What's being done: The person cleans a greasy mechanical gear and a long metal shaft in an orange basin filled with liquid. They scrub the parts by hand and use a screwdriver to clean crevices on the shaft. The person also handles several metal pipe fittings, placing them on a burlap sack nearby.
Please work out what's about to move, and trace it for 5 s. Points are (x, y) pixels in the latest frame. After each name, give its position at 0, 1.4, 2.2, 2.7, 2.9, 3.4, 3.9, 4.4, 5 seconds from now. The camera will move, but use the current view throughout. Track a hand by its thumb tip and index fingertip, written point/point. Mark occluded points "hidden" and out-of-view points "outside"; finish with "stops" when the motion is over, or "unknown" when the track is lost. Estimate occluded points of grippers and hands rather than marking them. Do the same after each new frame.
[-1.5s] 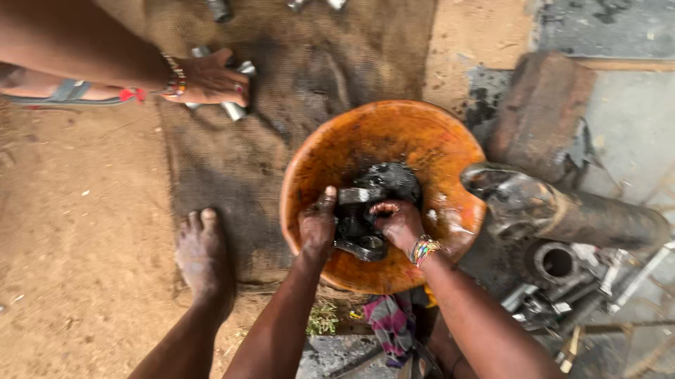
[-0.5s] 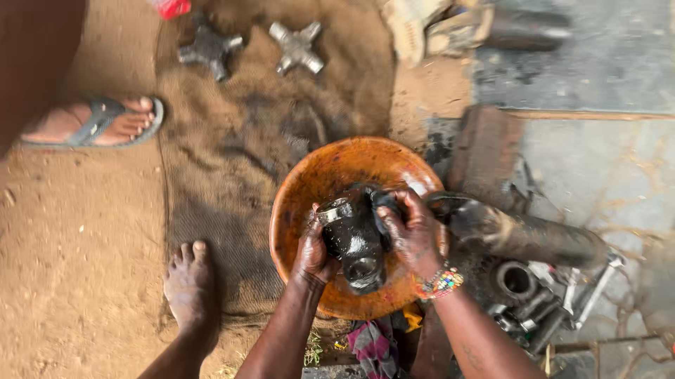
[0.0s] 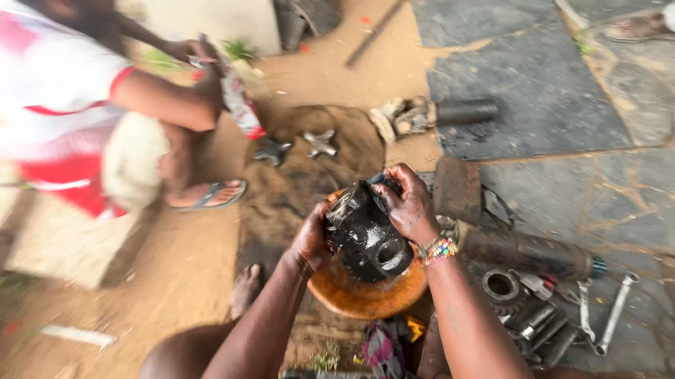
black metal flange yoke: (366, 234) (285, 186) (316, 197) (288, 190) (291, 189) (292, 196) (314, 211) (314, 215) (303, 221)
dark oily cleaning rag: (384, 187) (327, 154) (354, 157) (332, 187) (327, 200) (370, 205) (361, 215) (349, 226) (341, 235)
left hand: (332, 199)/(347, 195) (252, 171)/(274, 175) (267, 175)/(289, 181) (245, 180)/(275, 173) (239, 178)/(270, 168) (235, 184)/(276, 176) (278, 200)/(295, 202) (283, 202)/(288, 206) (286, 209)/(282, 212)
right hand: (374, 186)/(379, 178) (303, 154)/(303, 145) (341, 169)/(333, 158) (312, 216)/(305, 203) (303, 219)/(291, 207) (354, 206)/(360, 188) (351, 215)/(354, 207) (344, 224)/(346, 217) (330, 235)/(332, 219)

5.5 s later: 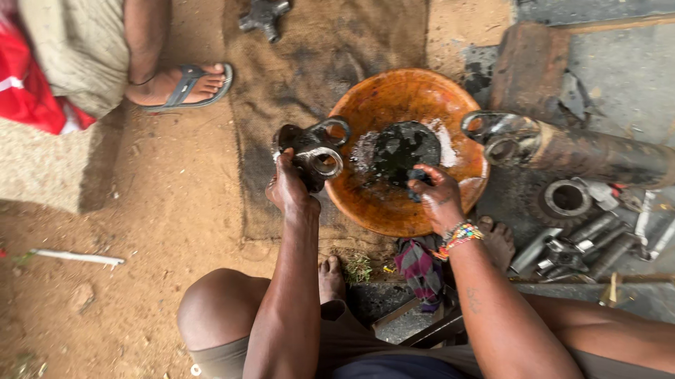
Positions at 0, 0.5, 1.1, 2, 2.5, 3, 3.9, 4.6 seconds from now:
black metal flange yoke: (310, 151) (279, 181) (296, 181) (305, 175) (268, 182) (261, 143) stops
dark oily cleaning rag: (418, 182) (413, 188) (406, 171) (413, 132) (400, 170) (395, 143) stops
long metal drive shaft with forked end: (575, 153) (575, 153) (575, 153) (575, 153) (575, 153) (575, 153) (553, 151) (526, 144)
left hand: (290, 150)/(296, 157) (260, 185)/(279, 198) (268, 179)/(273, 185) (301, 160)/(292, 183) (265, 188)/(253, 193) (323, 128)/(303, 108) (498, 142)/(485, 141) (443, 130)/(439, 130)
right hand: (410, 184)/(414, 169) (407, 184)/(409, 170) (403, 169)/(403, 155) (417, 139)/(404, 127) (410, 177)/(389, 161) (485, 208)/(468, 192) (631, 171)/(627, 184) (599, 157)/(599, 162)

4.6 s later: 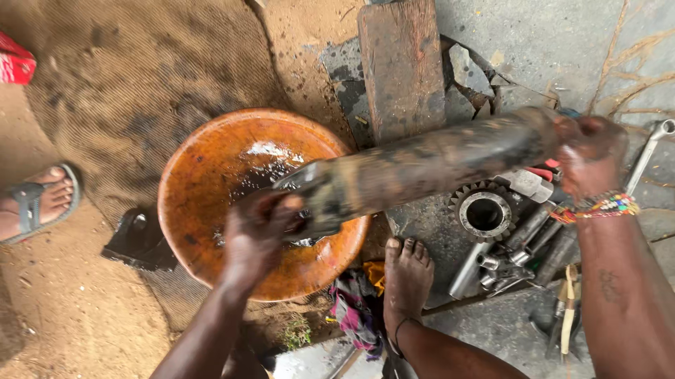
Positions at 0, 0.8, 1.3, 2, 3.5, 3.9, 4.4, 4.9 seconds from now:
dark oily cleaning rag: (271, 201) (271, 201) (289, 197) (253, 182) (246, 190) (270, 170) (267, 171) (265, 175)
long metal drive shaft with forked end: (427, 168) (347, 129) (335, 117) (333, 124) (330, 130) stops
left hand: (293, 204)/(297, 196) (211, 146)/(224, 149) (312, 213)/(315, 191) (265, 195)/(267, 188) (278, 186)/(276, 189) (271, 164)/(274, 163) (262, 175)/(262, 172) (267, 188)/(263, 180)
right hand: (561, 123)/(562, 129) (365, 166)/(349, 94) (364, 158)/(342, 81) (362, 159)/(341, 90) (358, 167)/(335, 95) (352, 170)/(338, 94) stops

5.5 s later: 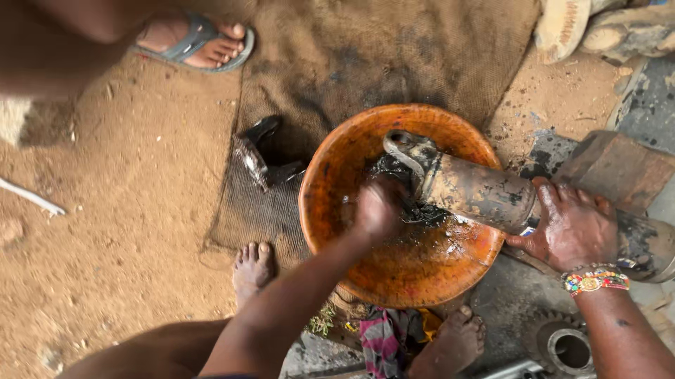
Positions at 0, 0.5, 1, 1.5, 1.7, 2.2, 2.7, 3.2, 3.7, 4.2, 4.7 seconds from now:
dark oily cleaning rag: (392, 179) (396, 188) (384, 180) (383, 173) (390, 166) (405, 180) (402, 177) (375, 138) (395, 129) (382, 150) hidden
long metal drive shaft with forked end: (533, 207) (533, 213) (531, 206) (531, 201) (531, 194) (532, 193) (526, 202) (519, 205) (525, 218) (508, 217) (499, 223)
left hand: (381, 192)/(379, 184) (377, 188)/(375, 183) (368, 185)/(365, 183) (366, 196)/(369, 186) (374, 188)/(375, 177) (405, 171)/(406, 166) (389, 165)/(386, 162) (380, 132)/(376, 137) (401, 144)/(390, 124) (383, 160)/(393, 146) (420, 179)/(444, 160)
right hand: (504, 240)/(540, 177) (507, 244)/(539, 181) (509, 241)/(539, 176) (506, 238)/(536, 170) (511, 236)/(536, 167) (510, 231)/(533, 164) (504, 240)/(532, 171) (493, 237)/(528, 180) (503, 251)/(539, 196) (486, 249)/(517, 186) unknown

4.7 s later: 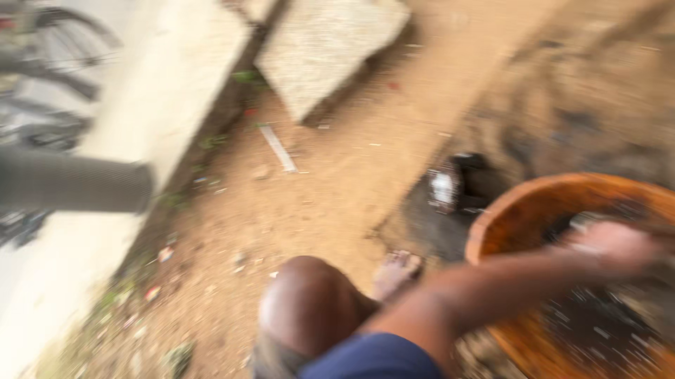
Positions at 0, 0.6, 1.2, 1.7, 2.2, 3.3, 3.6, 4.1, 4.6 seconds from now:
dark oily cleaning rag: hidden hidden (590, 238) hidden hidden (597, 225) (590, 225) (615, 247) (597, 237)
left hand: (623, 263)/(672, 259) (583, 288)/(616, 271) (558, 260)/(605, 245) (668, 343)/outside (563, 266)/(626, 265) (590, 228)/(602, 220) (590, 235)/(601, 222) (626, 251)/(603, 237) (586, 229)/(578, 224)

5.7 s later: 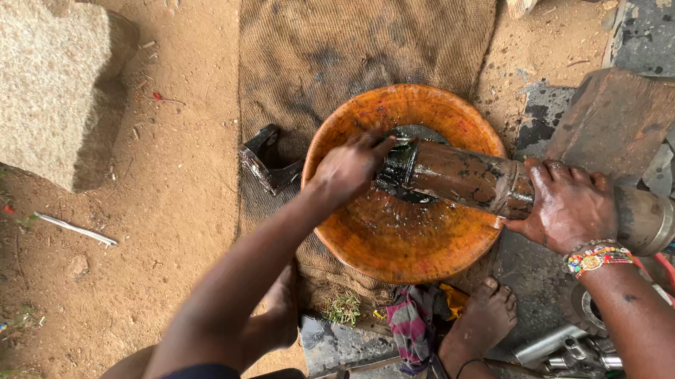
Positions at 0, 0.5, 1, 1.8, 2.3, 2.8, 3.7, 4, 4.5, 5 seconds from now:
dark oily cleaning rag: (380, 153) (370, 161) (373, 180) (369, 169) (367, 176) (368, 174) (383, 163) (364, 167) (422, 203) (360, 190)
left hand: (361, 157)/(383, 135) (356, 160)/(360, 155) (365, 173)/(382, 181) (375, 171)/(368, 176) (361, 163)/(358, 159) (362, 168)/(358, 173) (369, 170)/(368, 164) (363, 174)/(363, 175) (437, 216)/(429, 204) (360, 184)/(362, 182)

